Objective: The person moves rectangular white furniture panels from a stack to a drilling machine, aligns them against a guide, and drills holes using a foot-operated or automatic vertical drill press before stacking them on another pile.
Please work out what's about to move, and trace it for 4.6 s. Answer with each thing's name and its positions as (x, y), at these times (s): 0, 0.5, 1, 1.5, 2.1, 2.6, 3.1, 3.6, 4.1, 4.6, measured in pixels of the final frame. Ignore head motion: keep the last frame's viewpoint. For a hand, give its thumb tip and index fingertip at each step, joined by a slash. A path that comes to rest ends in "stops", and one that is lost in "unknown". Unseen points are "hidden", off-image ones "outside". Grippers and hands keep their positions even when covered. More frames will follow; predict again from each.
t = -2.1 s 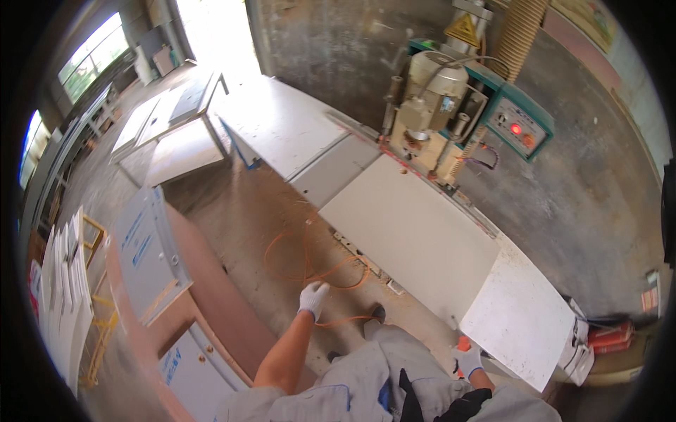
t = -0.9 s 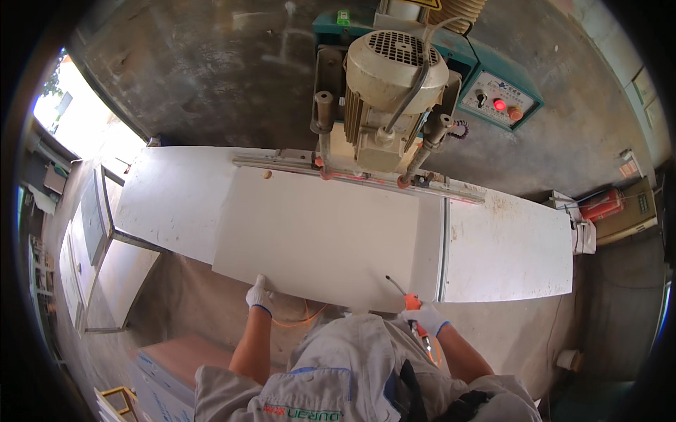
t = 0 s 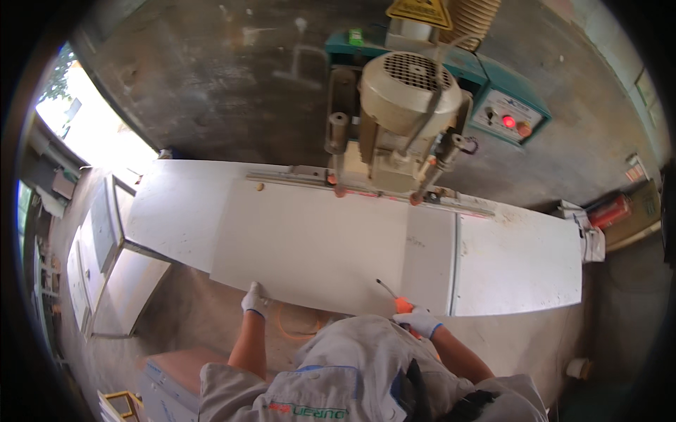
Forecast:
white rectangular furniture panel: (312, 245) (306, 245) (308, 245) (313, 243) (317, 246) (302, 289) (291, 321) outside outside outside
orange air blow gun with hose: (404, 306) (409, 302) (445, 290) (473, 279) (487, 272) (461, 266) (370, 265) (351, 351) outside outside
left hand: (248, 287)/(253, 288) (260, 281)/(263, 285) (269, 282)/(272, 288) (385, 293)/(387, 298) (383, 297)/(387, 300) (329, 375)/(330, 368) (331, 372)/(325, 366) outside outside outside
right hand: (393, 319)/(395, 322) (401, 310)/(402, 306) (430, 294)/(430, 295) (463, 279)/(464, 277) (476, 287)/(478, 285) (457, 286)/(461, 280) (360, 266)/(362, 272) (348, 357)/(339, 364) outside outside

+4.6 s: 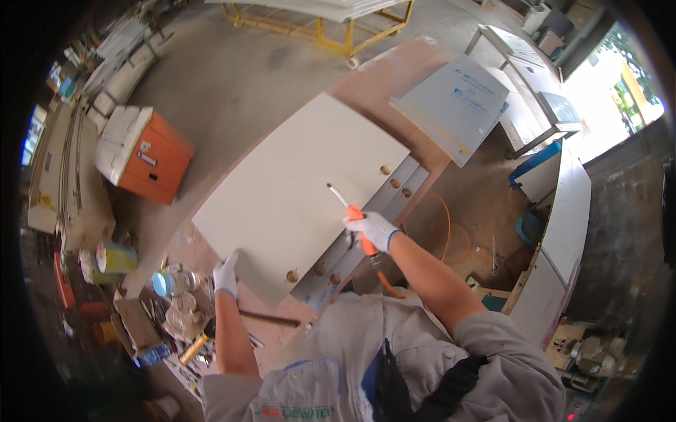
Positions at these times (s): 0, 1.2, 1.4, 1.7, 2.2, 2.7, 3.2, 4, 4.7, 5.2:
white rectangular furniture panel: (296, 195) (301, 187) (311, 184) (305, 185) (307, 171) hidden hidden hidden hidden hidden
white rectangular furniture panel: (518, 46) (518, 46) (518, 46) (518, 46) (518, 46) (518, 46) (518, 46) (518, 50) (524, 60) (538, 71)
orange air blow gun with hose: (358, 222) (482, 283) (493, 270) (509, 246) (527, 259) (550, 201) (559, 122) (549, 95) (533, 82) (548, 79)
left hand: (234, 258)/(233, 255) (298, 275)/(296, 271) (353, 229)/(348, 212) (379, 193)/(371, 182) (369, 199)/(363, 197) (454, 96)/(446, 88) (492, 63)/(488, 59) (502, 52)/(498, 52) (498, 51)/(490, 49) (502, 61)/(503, 69)
right hand: (349, 224)/(352, 225) (474, 290)/(475, 293) (487, 273)/(484, 275) (502, 248)/(499, 247) (523, 250)/(521, 251) (545, 197)/(545, 200) (555, 119)/(554, 123) (545, 91)/(544, 94) (529, 77)/(528, 82) (543, 73)/(545, 80)

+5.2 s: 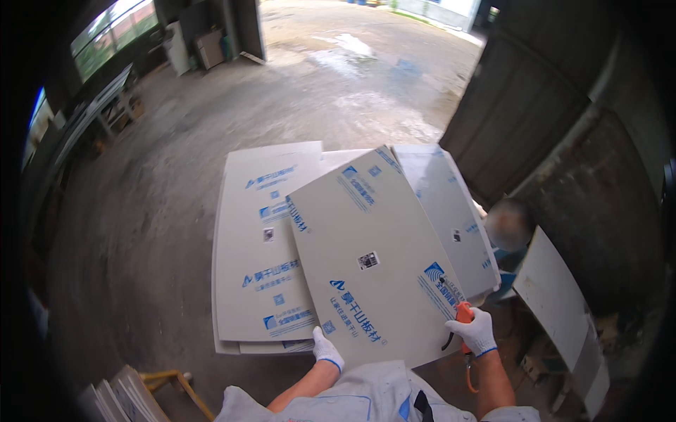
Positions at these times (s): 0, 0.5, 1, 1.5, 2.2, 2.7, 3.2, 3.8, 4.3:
white rectangular furniture panel: (372, 262) (441, 303) (491, 279) (532, 313) (586, 371) (592, 383) (589, 381) (585, 371) (588, 366)
orange air blow gun with hose: (464, 315) (524, 390) (545, 379) (557, 414) (581, 418) (588, 418) (587, 403) (578, 406) (580, 401)
left hand: (315, 327)/(331, 324) (422, 257)/(436, 264) (528, 249)/(531, 259) (573, 282)/(572, 291) (593, 340)/(591, 346) (586, 364)/(586, 366) (565, 394)/(562, 391) (556, 378)/(552, 378) (558, 373)/(553, 377)
right hand: (448, 326)/(458, 320) (523, 391)/(531, 388) (547, 374)/(546, 374) (559, 408)/(556, 409) (583, 415)/(581, 412) (587, 417)/(585, 416) (585, 406)/(583, 407) (576, 404)/(578, 402) (578, 399)/(580, 398)

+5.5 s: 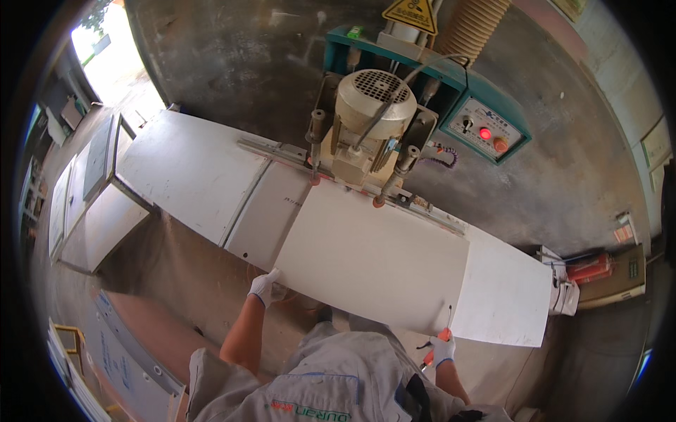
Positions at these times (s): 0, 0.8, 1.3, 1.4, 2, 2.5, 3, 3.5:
white rectangular furniture panel: (372, 258) (372, 260) (372, 260) (366, 259) (298, 231) (277, 221) stops
orange air blow gun with hose: (444, 337) (446, 332) (469, 327) (462, 328) (379, 294) (355, 281) (355, 281) (362, 279)
left hand: (277, 269)/(279, 279) (326, 291)/(327, 293) (319, 290)/(323, 293) (317, 297)/(322, 300) (240, 264)/(244, 268) (221, 251)/(226, 254) (221, 251)/(225, 253) (241, 259)/(241, 258)
right hand: (432, 336)/(441, 330) (437, 339)/(443, 330) (457, 334)/(462, 326) (454, 335)/(461, 326) (368, 303)/(374, 290) (344, 290)/(353, 275) (345, 291)/(354, 279) (352, 289)/(355, 282)

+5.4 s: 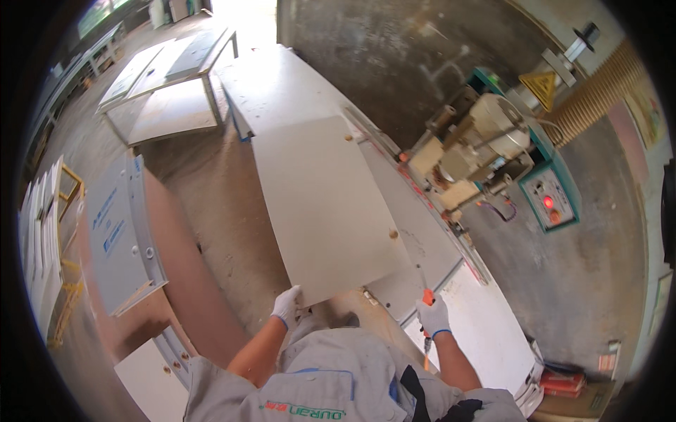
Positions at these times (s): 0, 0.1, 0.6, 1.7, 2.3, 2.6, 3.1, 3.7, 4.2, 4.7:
white rectangular furniture panel: (325, 209) (311, 212) (284, 227) outside outside outside outside outside outside (153, 405)
orange air blow gun with hose: (429, 300) (405, 295) (371, 213) (200, 389) (195, 392) (210, 355) (216, 379) (235, 329) (267, 289) (301, 198)
left hand: (297, 284)/(302, 287) (266, 291)/(278, 288) (270, 287)/(270, 278) outside outside outside outside outside outside outside
right hand: (409, 312)/(415, 309) (400, 297)/(407, 297) (368, 199)/(369, 204) (199, 398)/(200, 392) (198, 404)/(199, 396) (218, 367)/(221, 351) (228, 385)/(222, 372) (244, 340)/(246, 326) (276, 308)/(280, 296) (290, 197)/(293, 200)

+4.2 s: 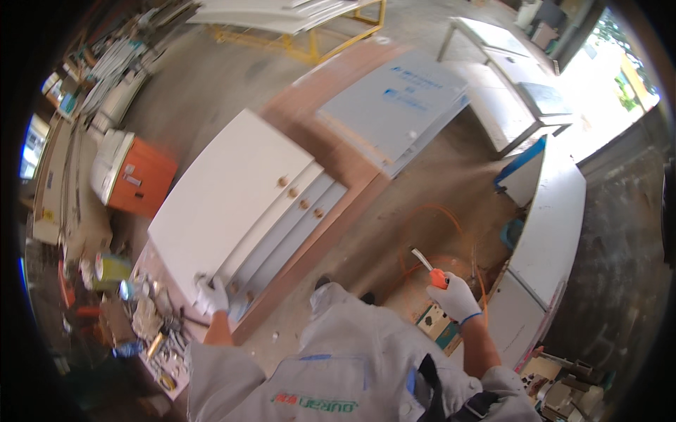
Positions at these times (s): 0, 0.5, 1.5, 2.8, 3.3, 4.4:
white rectangular furniture panel: (227, 200) (234, 169) (234, 169) hidden hidden hidden
white rectangular furniture panel: (493, 36) (493, 36) (493, 36) (482, 28) (484, 37) (462, 6)
orange air blow gun with hose: (438, 279) (496, 267) (510, 105) (484, 61) (488, 66) (469, 44)
left hand: (215, 280)/(209, 278) (195, 224)/(189, 231) (474, 74)/(472, 74) (446, 28)/(440, 27) (447, 33)/(439, 32) outside/(434, 3)
right hand: (426, 293)/(432, 290) (494, 257)/(492, 261) (515, 114)/(515, 114) (480, 55)/(479, 60) (484, 61)/(484, 68) (465, 40)/(463, 44)

